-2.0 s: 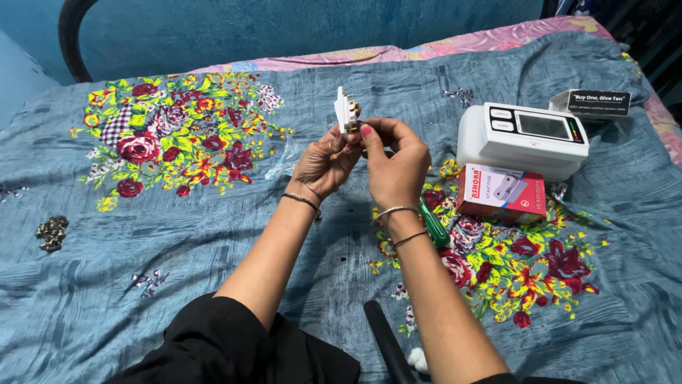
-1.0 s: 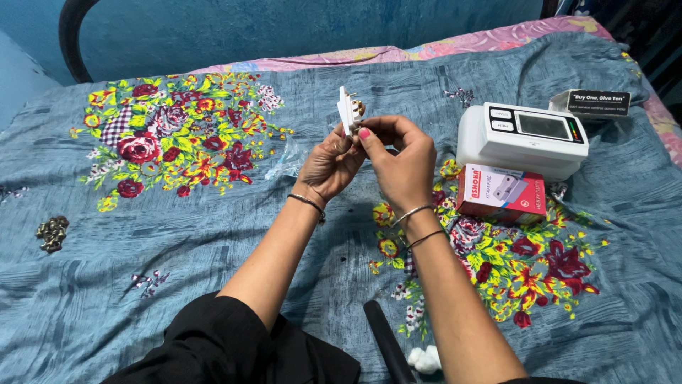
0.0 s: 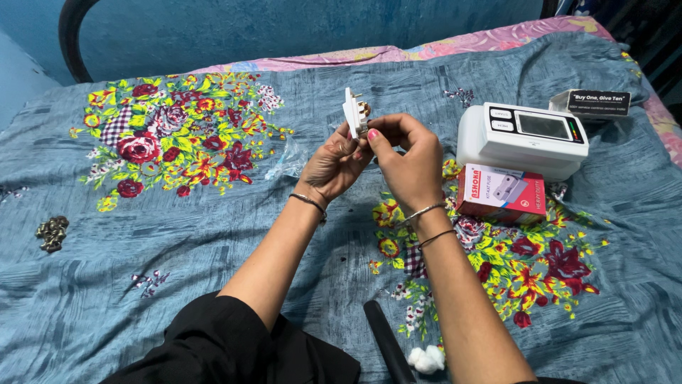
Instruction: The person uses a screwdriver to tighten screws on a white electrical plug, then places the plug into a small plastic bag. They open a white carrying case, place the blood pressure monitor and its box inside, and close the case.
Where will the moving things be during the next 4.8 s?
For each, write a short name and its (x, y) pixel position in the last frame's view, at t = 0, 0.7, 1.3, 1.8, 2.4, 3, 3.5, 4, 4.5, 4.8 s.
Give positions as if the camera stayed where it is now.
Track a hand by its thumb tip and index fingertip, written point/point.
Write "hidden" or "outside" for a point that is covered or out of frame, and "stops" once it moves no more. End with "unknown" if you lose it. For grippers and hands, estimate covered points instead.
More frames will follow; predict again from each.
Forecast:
right hand: (375, 132)/(373, 126) (380, 124)/(377, 133) (398, 113)/(376, 140) (412, 111)/(375, 139) (419, 110)/(385, 140) (415, 111)/(376, 135) (419, 109)/(376, 134) (416, 110)/(380, 136) (409, 112)/(378, 137) (390, 119)/(375, 135)

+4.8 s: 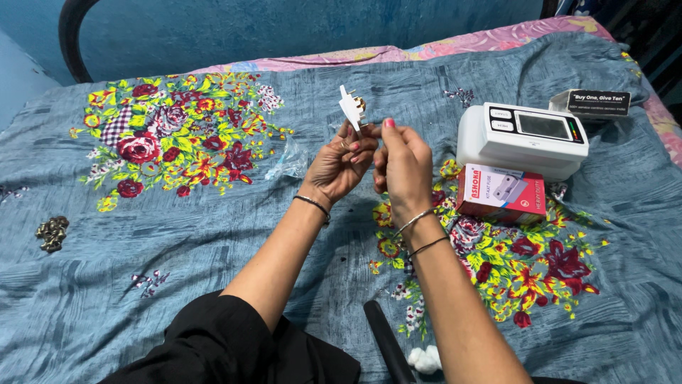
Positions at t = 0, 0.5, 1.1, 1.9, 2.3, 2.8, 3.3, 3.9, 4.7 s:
white electrical switch: (352, 109) (370, 112) (374, 118) (351, 131) (358, 132) (362, 135) (364, 141) (368, 147) (368, 144)
green-handled screwdriver: hidden hidden hidden (416, 170) (413, 164) (409, 166) (406, 168) (411, 176) (404, 177)
left hand: (354, 138)/(361, 116) (368, 131)/(381, 121) (371, 142)/(379, 129) (357, 147)/(360, 135) (360, 147)/(364, 138) (363, 151)/(368, 138) (363, 157)/(372, 146) (361, 165)/(371, 154) (361, 161)/(371, 154)
right hand: (389, 119)/(375, 135) (379, 133)/(386, 127) (397, 141)/(390, 151) (424, 186)/(423, 164) (423, 180)/(417, 160) (415, 176)/(410, 165) (403, 174)/(405, 161) (407, 182)/(419, 170) (400, 184)/(418, 178)

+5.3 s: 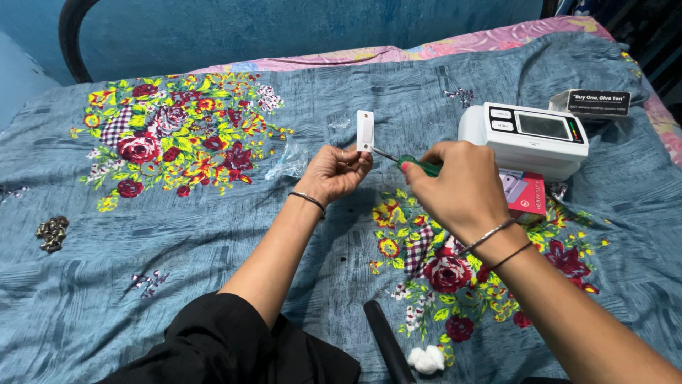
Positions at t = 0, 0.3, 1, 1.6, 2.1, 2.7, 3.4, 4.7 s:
white electrical switch: (364, 131) (367, 132) (371, 137) (377, 148) (372, 146) (374, 145) (374, 144) (368, 147)
green-handled screwdriver: (409, 163) (408, 163) (415, 177) (409, 178) (407, 179) (410, 190) (407, 193) (395, 184)
left hand: (357, 152)/(369, 147) (358, 152)/(368, 150) (358, 158)/(370, 146) (360, 165)/(375, 157) (354, 161)/(370, 152) (360, 160)/(373, 153) (357, 159)/(370, 152) (352, 163)/(366, 156)
right hand: (405, 166)/(423, 161) (403, 168)/(421, 168) (416, 165)/(415, 175) (405, 174)/(421, 178) (407, 186)/(421, 178) (401, 185)/(410, 190) (398, 191)/(405, 194) (393, 192)/(411, 194)

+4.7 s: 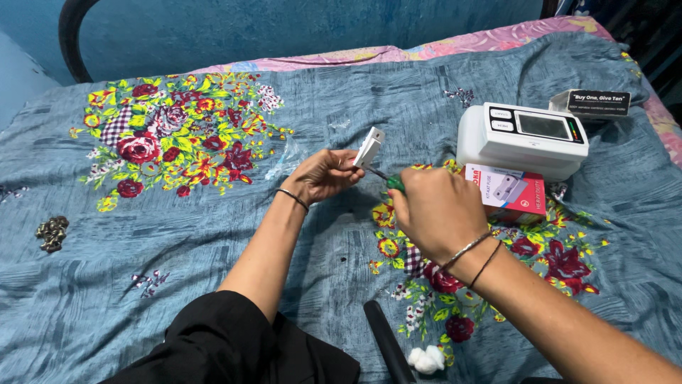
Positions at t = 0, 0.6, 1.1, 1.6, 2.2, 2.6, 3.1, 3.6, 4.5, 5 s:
green-handled screwdriver: (395, 185) (397, 188) (400, 190) (394, 190) (389, 192) (387, 192) (376, 176) (370, 174) (389, 187) (391, 192)
right hand: (393, 193)/(412, 195) (394, 197)/(411, 188) (394, 180)/(399, 195) (387, 197)/(408, 200) (386, 204)/(408, 206) (384, 179)/(385, 191) (382, 204)/(396, 202) (382, 199)/(393, 198) (384, 197)/(408, 198) (386, 189)/(390, 200)

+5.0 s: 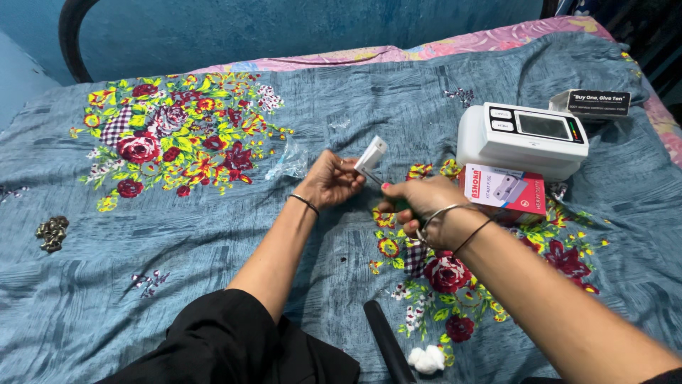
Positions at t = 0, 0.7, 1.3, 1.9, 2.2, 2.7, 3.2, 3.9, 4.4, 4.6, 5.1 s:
white electrical switch: (371, 156) (352, 159) (328, 154) (323, 152) (330, 154) (325, 154) (328, 153) (329, 155) (334, 154) (331, 150) (325, 157)
green-handled screwdriver: (391, 192) (368, 187) (347, 183) (349, 182) (364, 194) (349, 189) (357, 200) (356, 214) (360, 211) (359, 200) (369, 203)
left hand: (351, 167)/(364, 161) (309, 121)/(351, 161) (333, 147)/(338, 152) (331, 142)/(332, 151) (336, 150)/(340, 155) (334, 150)/(337, 155) (336, 149)/(339, 155) (333, 150)/(338, 155) (339, 148)/(342, 155) (339, 145)/(340, 152) (327, 153)/(335, 155)
right hand: (386, 188)/(390, 200) (362, 195)/(386, 196) (359, 195)/(363, 197) (354, 183)/(358, 203) (359, 180)/(359, 190) (348, 195)/(363, 197) (356, 183)/(355, 192) (341, 199)/(343, 207) (344, 191)/(343, 203) (359, 180)/(354, 189) (370, 181)/(354, 188)

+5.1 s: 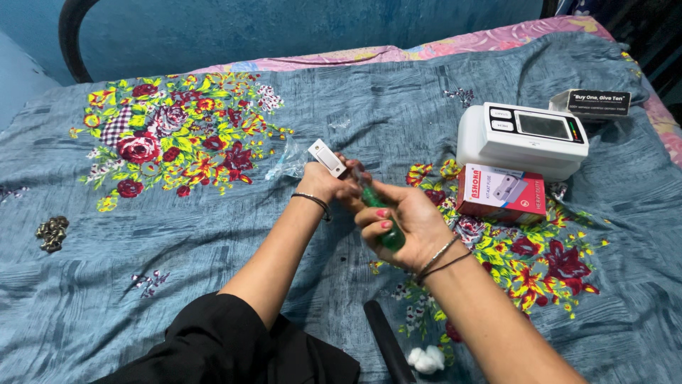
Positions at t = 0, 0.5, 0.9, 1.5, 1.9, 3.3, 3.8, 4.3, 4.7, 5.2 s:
white electrical switch: (327, 158) (333, 157) (346, 154) (361, 142) (364, 134) (373, 126) (377, 128) (374, 131) (372, 132) (371, 146)
green-handled screwdriver: (373, 203) (399, 218) (388, 221) (388, 221) (388, 221) (388, 221) (388, 221) (388, 221) (388, 221) (388, 215)
left hand: (328, 153)/(336, 155) (341, 153)/(341, 158) (336, 136)/(355, 156) (342, 114)/(374, 140) (341, 108)/(389, 128) (366, 123)/(381, 107) (368, 124)/(380, 107) (364, 121)/(382, 130) (364, 123)/(385, 120) (364, 149)/(378, 132)
right hand: (372, 182)/(356, 188) (386, 202)/(385, 210) (378, 171)/(383, 167) (366, 132)/(373, 127) (363, 149)/(371, 123) (390, 121)/(392, 110) (388, 117)/(393, 120) (390, 121)/(392, 122) (395, 124)/(387, 117) (377, 218)/(399, 202)

